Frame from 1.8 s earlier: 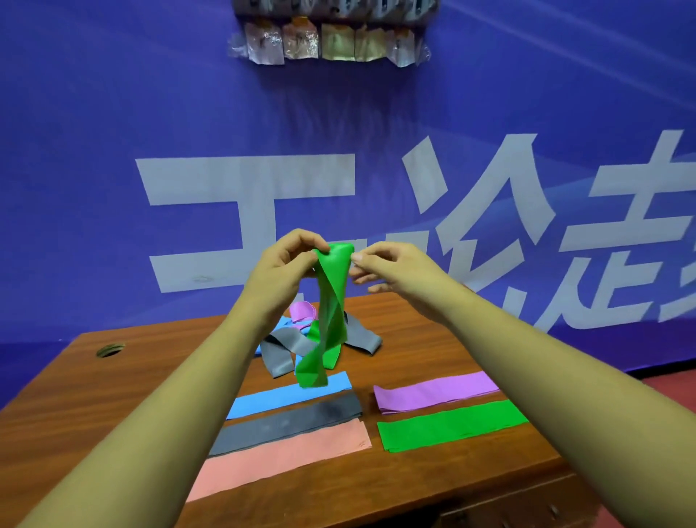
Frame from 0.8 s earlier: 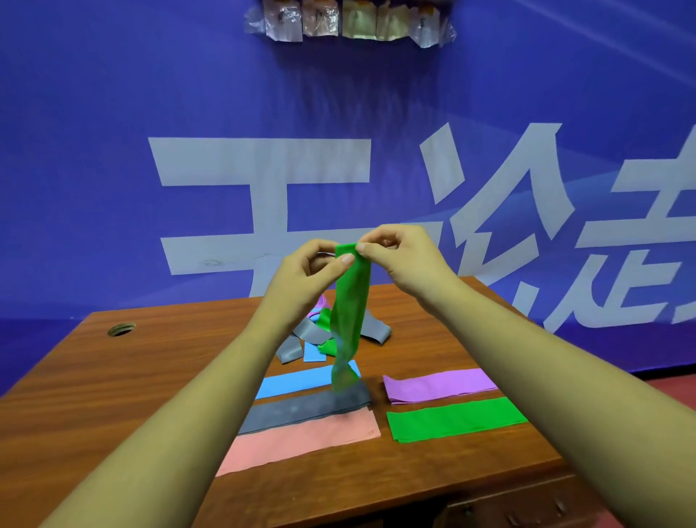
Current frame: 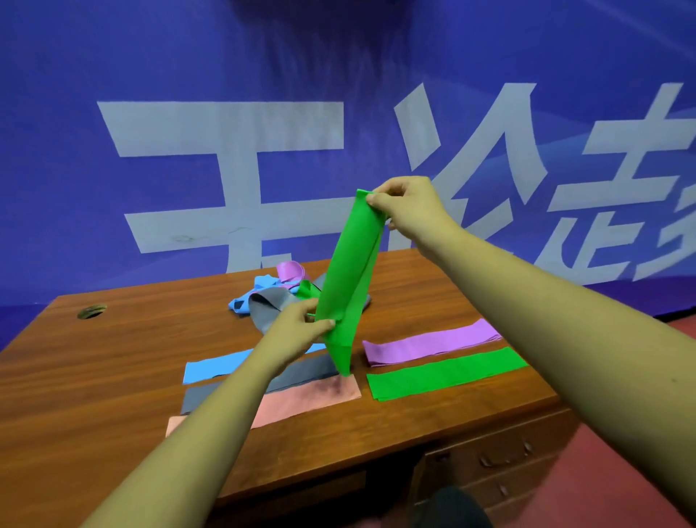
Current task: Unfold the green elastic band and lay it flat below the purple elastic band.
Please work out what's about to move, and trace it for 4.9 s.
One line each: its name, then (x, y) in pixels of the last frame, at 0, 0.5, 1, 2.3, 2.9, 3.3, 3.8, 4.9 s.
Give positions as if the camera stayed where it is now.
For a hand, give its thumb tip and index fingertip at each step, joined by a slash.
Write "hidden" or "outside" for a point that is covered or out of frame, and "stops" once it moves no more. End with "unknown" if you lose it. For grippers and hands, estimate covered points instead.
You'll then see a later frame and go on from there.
green elastic band: (349, 278) (391, 260) (361, 273) (413, 300) (438, 359) (440, 374) (445, 375) (435, 374)
left hand: (331, 324)/(339, 313) (358, 303)/(344, 302) (337, 337)/(344, 336) (351, 337)/(351, 333) (360, 361)/(358, 354) (370, 376)/(363, 368) (378, 377)/(378, 376) (330, 303)/(332, 298)
right hand: (371, 196)/(368, 204) (376, 197)/(374, 203) (382, 194)/(378, 201) (475, 255)/(474, 251) (515, 339)/(513, 338) (515, 350)/(509, 354) (515, 352)/(518, 347) (380, 310)/(379, 309)

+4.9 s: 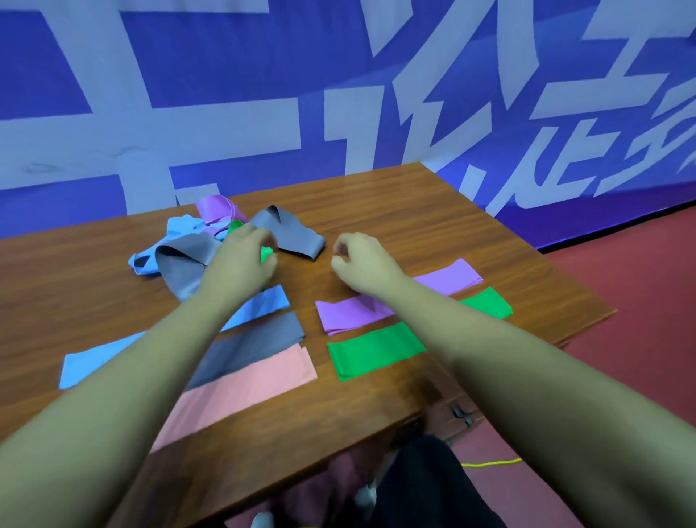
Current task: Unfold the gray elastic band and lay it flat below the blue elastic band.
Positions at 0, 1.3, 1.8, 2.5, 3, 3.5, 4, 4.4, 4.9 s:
gray elastic band: (290, 232) (267, 242) (275, 253) (230, 271) (202, 243) (182, 296) (179, 372) (178, 375) (184, 371)
left hand: (267, 256)/(269, 249) (201, 141)/(203, 141) (206, 139)/(209, 140) (169, 136)/(178, 139) (202, 327)/(220, 304) (82, 347)/(88, 336) (68, 396)/(58, 382) (68, 409)/(65, 386) (111, 317)/(118, 311)
right hand: (337, 260)/(336, 258) (283, 152)/(284, 156) (256, 130)/(243, 99) (203, 150)/(215, 154) (229, 94)/(226, 99) (287, 236)/(288, 232) (282, 320)/(284, 323) (287, 326)/(292, 311) (239, 280)/(244, 273)

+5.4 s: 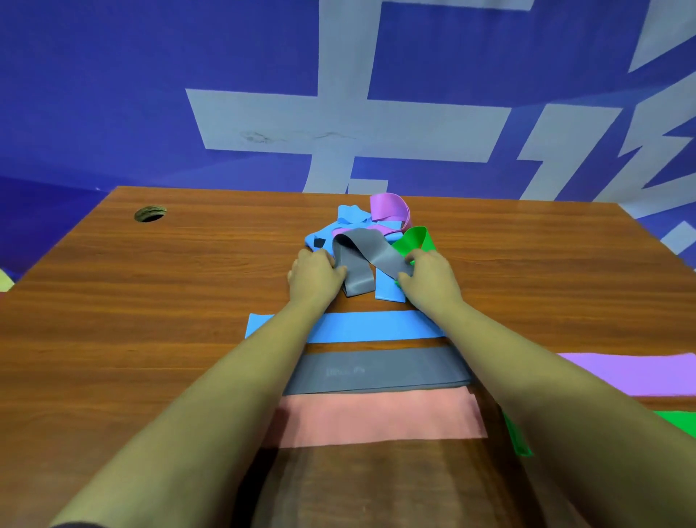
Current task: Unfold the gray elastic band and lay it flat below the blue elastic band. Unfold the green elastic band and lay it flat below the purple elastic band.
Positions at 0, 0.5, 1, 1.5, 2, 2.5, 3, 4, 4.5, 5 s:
gray elastic band: (369, 251) (373, 244) (415, 227) (418, 327) (404, 309) (354, 384) (352, 377) (371, 375) stops
green elastic band: (415, 243) (415, 243) (415, 243) (415, 243) (415, 243) (415, 243) (415, 243) (421, 259) (462, 216) (570, 296)
left hand: (344, 266)/(333, 267) (333, 240)/(335, 242) (342, 182)/(353, 181) (406, 211)/(414, 236) (329, 374)/(330, 380) (245, 366)/(234, 364) (252, 367)/(243, 352) (413, 283)/(410, 275) (472, 172)/(468, 177) (537, 257)/(514, 239)
right hand: (405, 273)/(409, 260) (411, 239)/(412, 234) (438, 119)/(422, 111) (453, 147)/(456, 137) (513, 178)/(530, 171) (456, 349)/(458, 356) (453, 355)/(462, 348) (434, 288)/(432, 282) (500, 174)/(500, 169) (607, 189)/(612, 198)

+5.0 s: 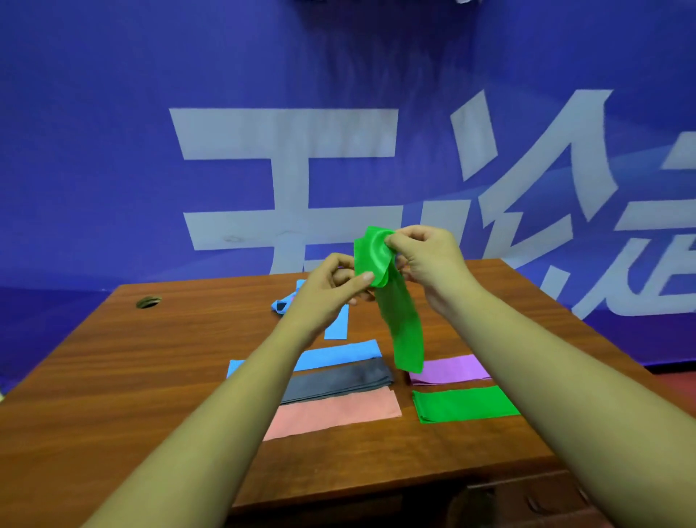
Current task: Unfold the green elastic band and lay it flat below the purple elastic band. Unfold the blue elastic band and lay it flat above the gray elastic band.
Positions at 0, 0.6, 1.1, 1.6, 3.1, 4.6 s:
green elastic band: (391, 294) (402, 334) (359, 344) (426, 346) (496, 402) (497, 387)
blue elastic band: (337, 323) (337, 323) (337, 323) (337, 323) (337, 323) (336, 302)
left hand: (368, 276)/(361, 270) (374, 273)/(374, 269) (379, 258)/(370, 248) (427, 366)/(431, 360) (421, 394)/(424, 386) (332, 317)/(334, 317)
right hand: (389, 244)/(387, 247) (399, 283)/(403, 286) (388, 260)/(390, 260) (445, 255)/(446, 253) (571, 388)/(576, 389) (341, 319)/(340, 321)

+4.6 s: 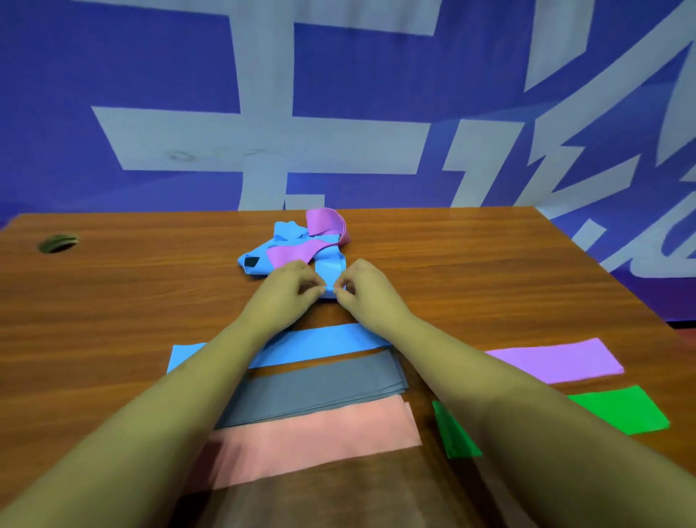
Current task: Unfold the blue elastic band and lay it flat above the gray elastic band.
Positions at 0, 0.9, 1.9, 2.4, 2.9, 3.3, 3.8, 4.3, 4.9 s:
blue elastic band: (329, 265) (441, 274) (352, 340) (275, 374) (275, 358) (274, 355) (284, 355) stops
purple elastic band: (310, 242) (310, 242) (310, 242) (310, 242) (310, 242) (310, 242) (318, 280) (323, 274) (356, 248)
left hand: (324, 288)/(326, 287) (418, 213)/(427, 191) (253, 385)/(260, 377) (163, 363)/(153, 346) (184, 357)/(176, 347) (179, 351)/(169, 339) (264, 270)/(262, 267) (298, 272)/(301, 238) (297, 238)/(287, 245)
right hand: (337, 290)/(335, 291) (447, 81)/(434, 79) (494, 241)/(484, 239) (393, 331)/(395, 334) (385, 328)/(383, 330) (388, 327)/(385, 321) (356, 288)/(368, 286) (354, 283)/(356, 279) (398, 246)/(422, 249)

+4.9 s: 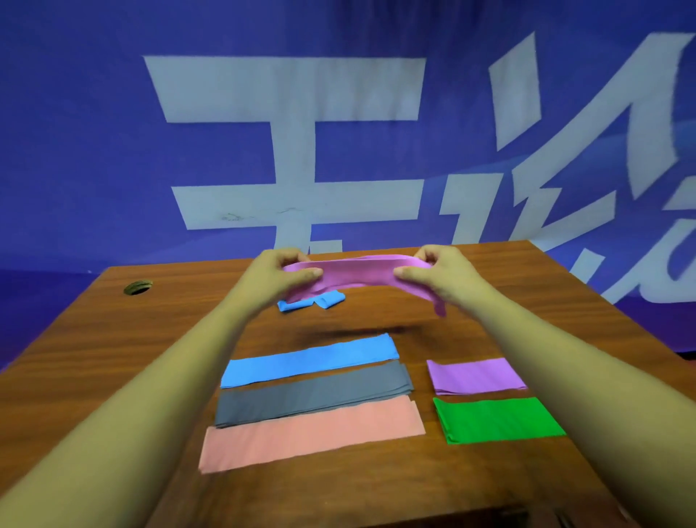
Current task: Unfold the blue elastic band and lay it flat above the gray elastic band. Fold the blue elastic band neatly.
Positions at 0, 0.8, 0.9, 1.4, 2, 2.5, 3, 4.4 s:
purple elastic band: (361, 272) (393, 323) (400, 333) (465, 368) (515, 374) (509, 372) (551, 365) (551, 365)
blue elastic band: (310, 300) (310, 300) (310, 300) (310, 300) (310, 300) (310, 300) (310, 300) (373, 263)
left hand: (321, 269)/(314, 275) (320, 302)/(317, 306) (328, 313)/(325, 315) (389, 364)/(382, 352) (443, 357)/(437, 361) (446, 371)/(435, 355) (318, 312)/(316, 309) (320, 217)/(334, 226)
right hand: (394, 272)/(413, 274) (467, 321)/(454, 302) (474, 323)/(465, 298) (539, 341)/(549, 338) (580, 348)/(587, 352) (587, 351)/(595, 340) (414, 313)/(412, 309) (358, 186)/(364, 184)

